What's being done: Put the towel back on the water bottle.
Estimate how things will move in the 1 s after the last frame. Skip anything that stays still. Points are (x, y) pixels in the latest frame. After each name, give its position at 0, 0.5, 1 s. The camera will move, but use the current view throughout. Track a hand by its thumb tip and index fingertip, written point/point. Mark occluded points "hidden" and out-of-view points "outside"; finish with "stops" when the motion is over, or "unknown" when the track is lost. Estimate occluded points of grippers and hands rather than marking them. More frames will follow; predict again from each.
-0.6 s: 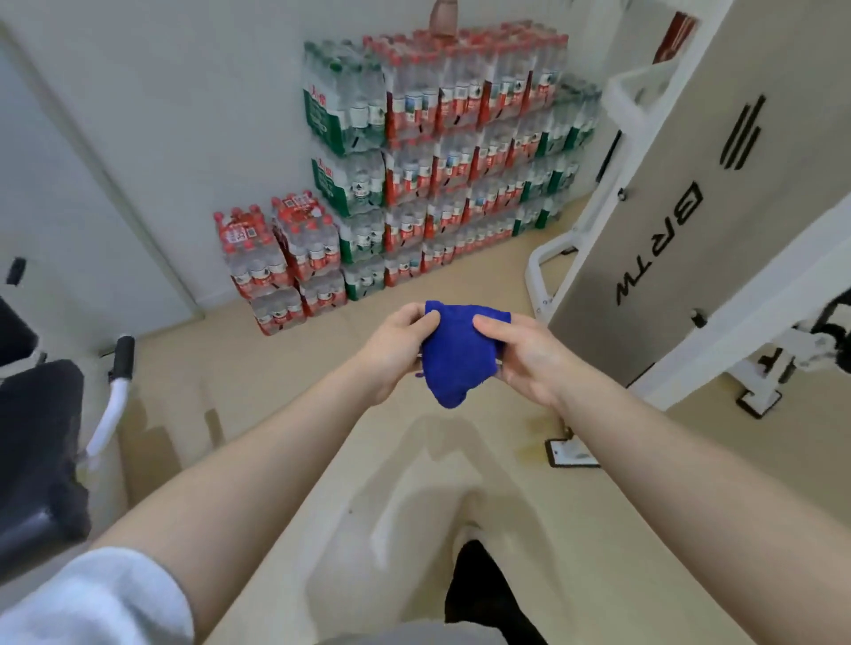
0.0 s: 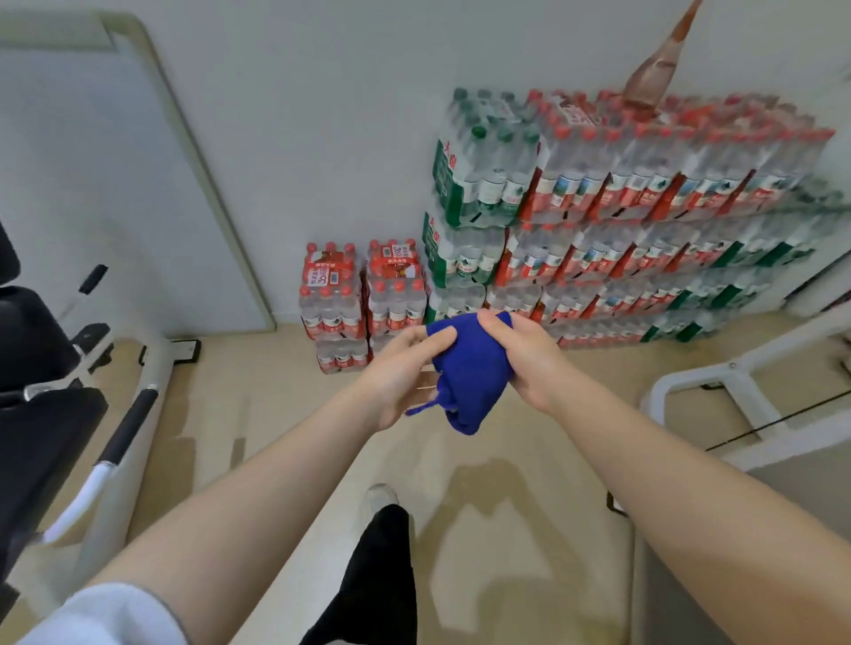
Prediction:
blue towel: (472, 370) (404, 212) (383, 203)
left hand: (453, 329)/(455, 338) (387, 173)/(394, 181) (337, 179)/(340, 175)
right hand: (476, 311)/(466, 324) (397, 174)/(391, 172) (398, 200)/(407, 215)

